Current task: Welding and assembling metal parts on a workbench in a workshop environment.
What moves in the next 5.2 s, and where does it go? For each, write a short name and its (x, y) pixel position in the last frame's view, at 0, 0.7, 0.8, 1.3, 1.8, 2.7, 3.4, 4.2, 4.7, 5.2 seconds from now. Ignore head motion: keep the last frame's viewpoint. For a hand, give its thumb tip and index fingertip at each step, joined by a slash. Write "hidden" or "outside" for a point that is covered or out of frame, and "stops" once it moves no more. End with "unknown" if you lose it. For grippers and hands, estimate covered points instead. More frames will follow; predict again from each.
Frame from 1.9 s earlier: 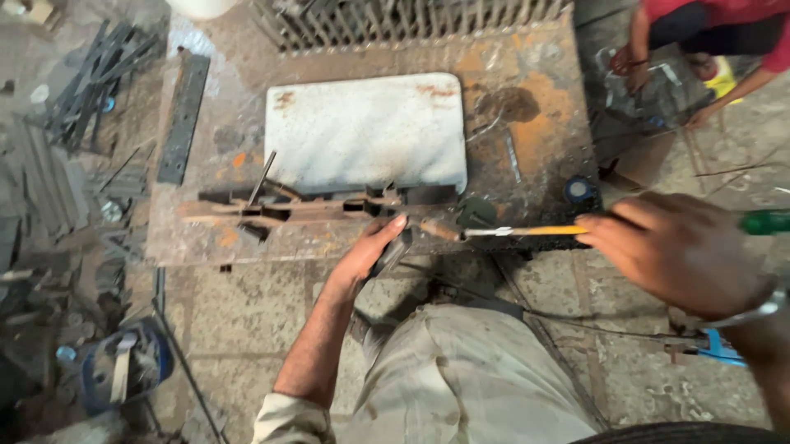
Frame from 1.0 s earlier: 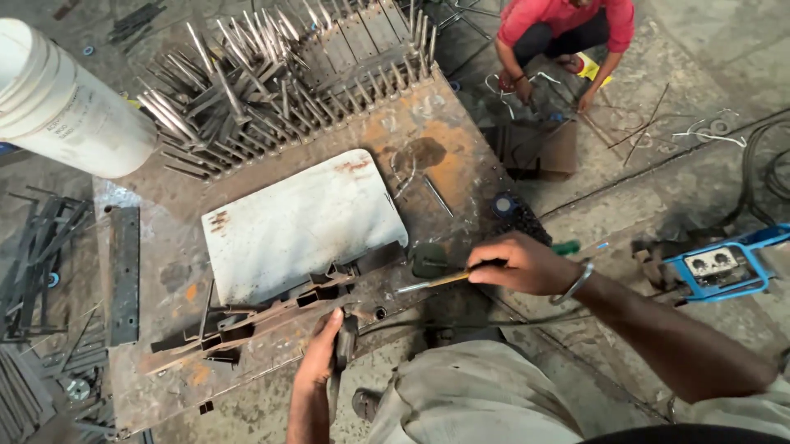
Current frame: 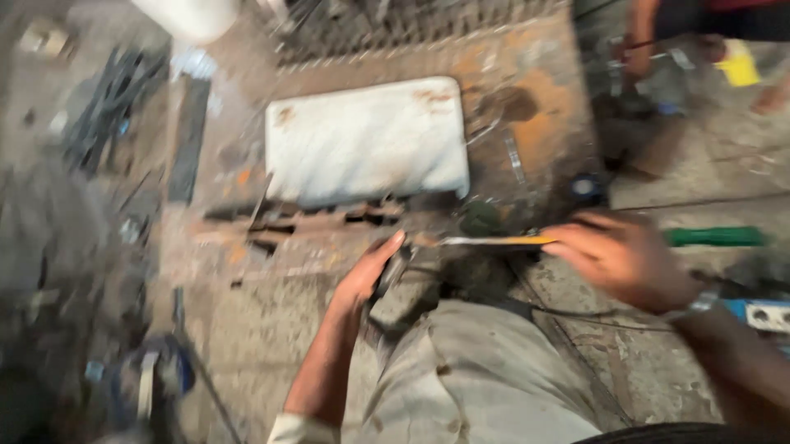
green-handled screwdriver with yellow shaft: (599, 238) (672, 207) (563, 235) (555, 260) (542, 253) (515, 155) stops
MIG welding torch with cable: (395, 265) (433, 233) (450, 229) (463, 237) (456, 240) (414, 244) (561, 207) hidden hidden hidden
left hand: (400, 238)/(410, 244) (443, 241)/(422, 242) (455, 241)/(432, 238) (463, 255)/(438, 228) (454, 255)/(433, 232) (417, 266)/(394, 251) (473, 244)/(461, 215) (366, 257)/(371, 241) (371, 291)/(384, 272) (352, 290)/(362, 279)
right hand: (549, 252)/(547, 233) (723, 189)/(689, 175) (585, 220)/(574, 218) (537, 237)/(535, 236) (528, 247)/(529, 246) (484, 201)/(495, 184) (512, 230)/(507, 218) outside unknown

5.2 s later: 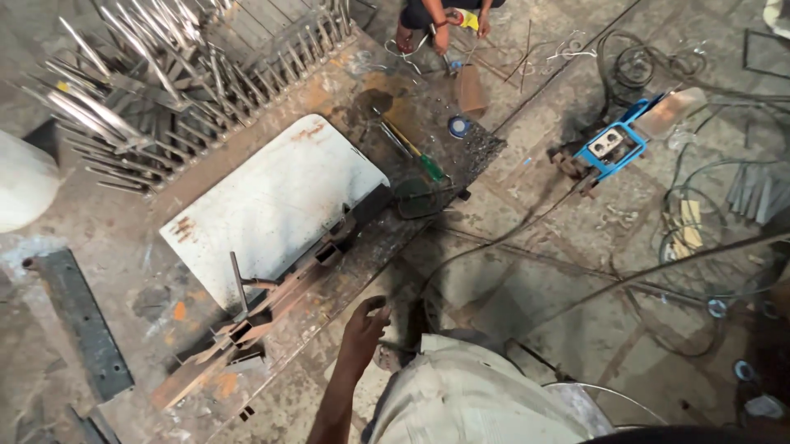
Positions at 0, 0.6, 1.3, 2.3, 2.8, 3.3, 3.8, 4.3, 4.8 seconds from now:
MIG welding torch with cable: hidden (493, 258) (467, 145) (367, 134) (390, 145) stops
left hand: (387, 310)/(383, 301) (384, 287)/(380, 283) (380, 246)/(377, 249) (304, 251)/(313, 247) (327, 238)/(334, 236) (293, 240)/(282, 235) (271, 280)/(235, 261) (244, 289)/(219, 272) (262, 244)/(233, 229)
right hand: (716, 195)/(760, 214) (505, 281)/(513, 267) (459, 167)/(469, 179) (382, 154)/(392, 150) (423, 211)/(431, 206) (447, 240)/(449, 237) (450, 249)/(449, 248) (417, 290)/(421, 285) (471, 227)/(470, 227)

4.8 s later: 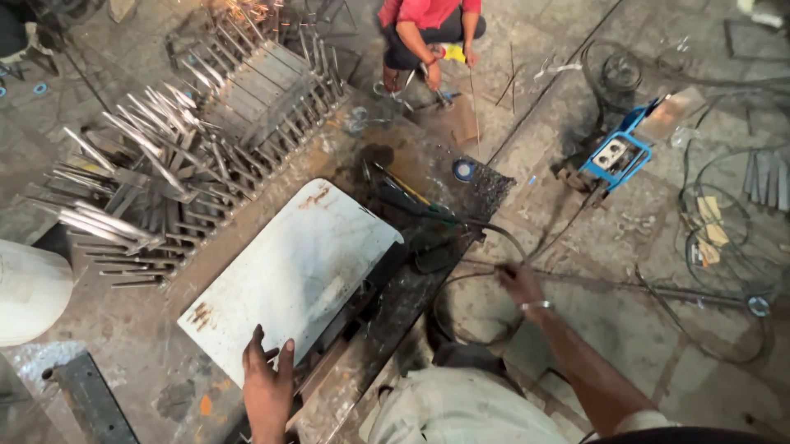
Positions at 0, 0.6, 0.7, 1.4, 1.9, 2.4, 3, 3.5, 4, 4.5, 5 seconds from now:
MIG welding torch with cable: (397, 201) (397, 201) (397, 201) (397, 201) (397, 201) (397, 201) (397, 201) (390, 196) (394, 200) (499, 253) (496, 343)
flat steel bar with upright rod: (327, 339) (327, 339) (327, 339) (327, 339) (327, 339) (327, 339) (327, 339) (323, 348) (318, 356) (304, 374) (324, 359)
left hand: (289, 341)/(257, 327) (283, 332)/(246, 329) (279, 335)/(244, 330) (264, 349)/(231, 347) (272, 340)/(244, 336) (279, 331)/(252, 327) (427, 232)/(410, 221) unknown
right hand: (496, 273)/(495, 271) (449, 168)/(454, 166) (429, 182)/(434, 181) (418, 197)/(421, 192) (411, 202)/(419, 197) (420, 189)/(427, 184) (404, 221)/(405, 214) (390, 201)/(398, 182) (403, 202)/(413, 189) (487, 244)/(496, 251) (519, 367)/(525, 336)

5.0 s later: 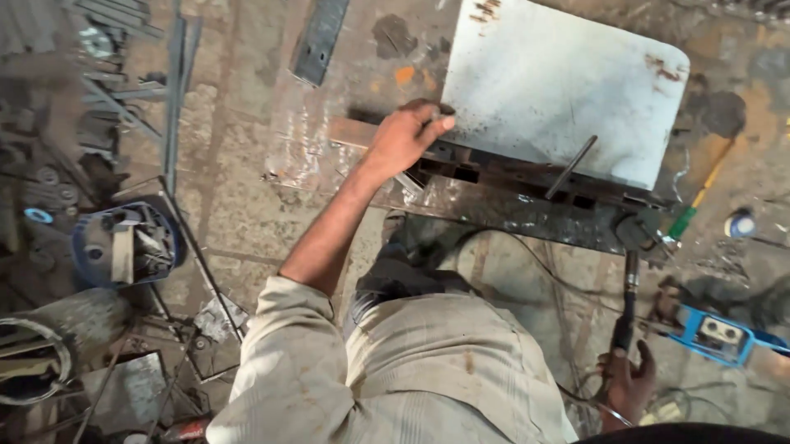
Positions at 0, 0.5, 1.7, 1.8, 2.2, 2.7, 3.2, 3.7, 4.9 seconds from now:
MIG welding torch with cable: (625, 323) (562, 358) (335, 213) (340, 144) (346, 83) (380, 31) (381, 29) stops
flat steel bar with upright rod: (531, 170) (535, 172) (524, 155) (519, 137) (513, 142) (525, 138) (528, 128) (513, 145) (542, 122)
left hand: (447, 117)/(434, 112) (455, 150)/(441, 135) (416, 149)/(427, 133) (415, 137)/(424, 125) (423, 131)/(430, 125) (412, 142)/(417, 133) (407, 137)/(409, 126) (408, 141)/(420, 126) (404, 120)/(431, 117)
right hand: (620, 351)/(641, 345) (551, 377)/(569, 369) (323, 229)/(355, 226) (326, 161)/(356, 160) (325, 109)/(352, 101) (358, 71)/(373, 77) (332, 78)/(360, 76) (374, 164)/(381, 175) (425, 105)/(436, 128)

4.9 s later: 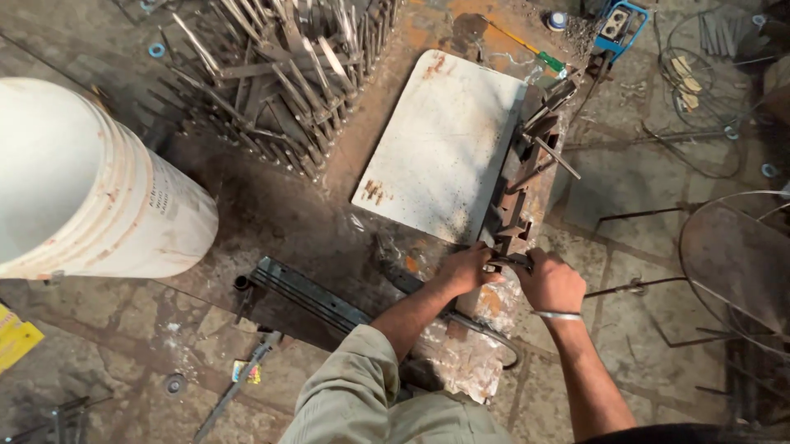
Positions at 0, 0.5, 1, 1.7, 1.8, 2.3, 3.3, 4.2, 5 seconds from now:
MIG welding torch with cable: (402, 279) (402, 279) (402, 279) (402, 279) (402, 279) (402, 279) (537, 361) (512, 319) (499, 307)
flat steel bar with upright rod: (504, 166) (506, 169) (506, 169) (504, 165) (506, 168) (501, 163) (505, 221) (493, 222) (514, 167)
left hand: (505, 281)/(495, 256) (506, 280)/(495, 257) (503, 276)/(488, 257) (505, 281)/(485, 267) (504, 280)/(485, 265) (505, 276)/(482, 272) (525, 276)/(501, 263) (505, 266)/(484, 261) (502, 259)/(477, 254)
right hand: (514, 264)/(532, 258) (508, 265)/(516, 258) (587, 197)/(579, 202) (485, 316)/(484, 319) (463, 332)/(464, 324) (424, 316)/(429, 306) (532, 380)/(531, 370) (511, 329)/(508, 335) (494, 315)/(501, 325)

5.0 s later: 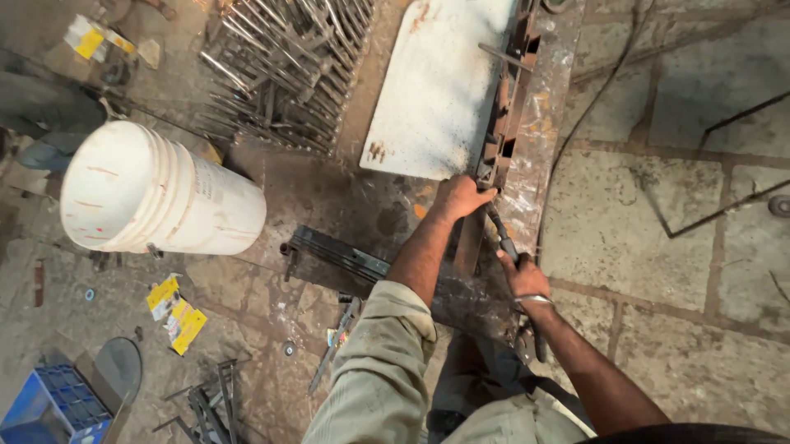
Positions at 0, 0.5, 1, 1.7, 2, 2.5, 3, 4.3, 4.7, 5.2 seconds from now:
MIG welding torch with cable: (506, 243) (506, 244) (505, 243) (505, 236) (585, 265) (702, 269) (711, 221) (486, 339) (432, 289) (435, 264)
flat steel bar with upright rod: (496, 92) (493, 116) (494, 107) (499, 81) (492, 86) (485, 113) (494, 110) stops
left hand: (495, 191)/(473, 192) (496, 193)/(477, 188) (493, 197)/(471, 194) (488, 189)/(463, 192) (489, 194)/(461, 204) (483, 206)/(471, 199) (485, 250)/(472, 247) (427, 269)/(433, 263) (423, 244)/(430, 239) (437, 245)/(444, 246)
right hand: (499, 251)/(518, 262) (501, 254)/(520, 265) (498, 256)/(517, 264) (500, 248)/(515, 259) (580, 278)/(588, 295) (707, 289)/(710, 290) (714, 244)/(702, 240) (498, 377)/(500, 340) (442, 307)/(456, 298) (442, 276)/(459, 278)

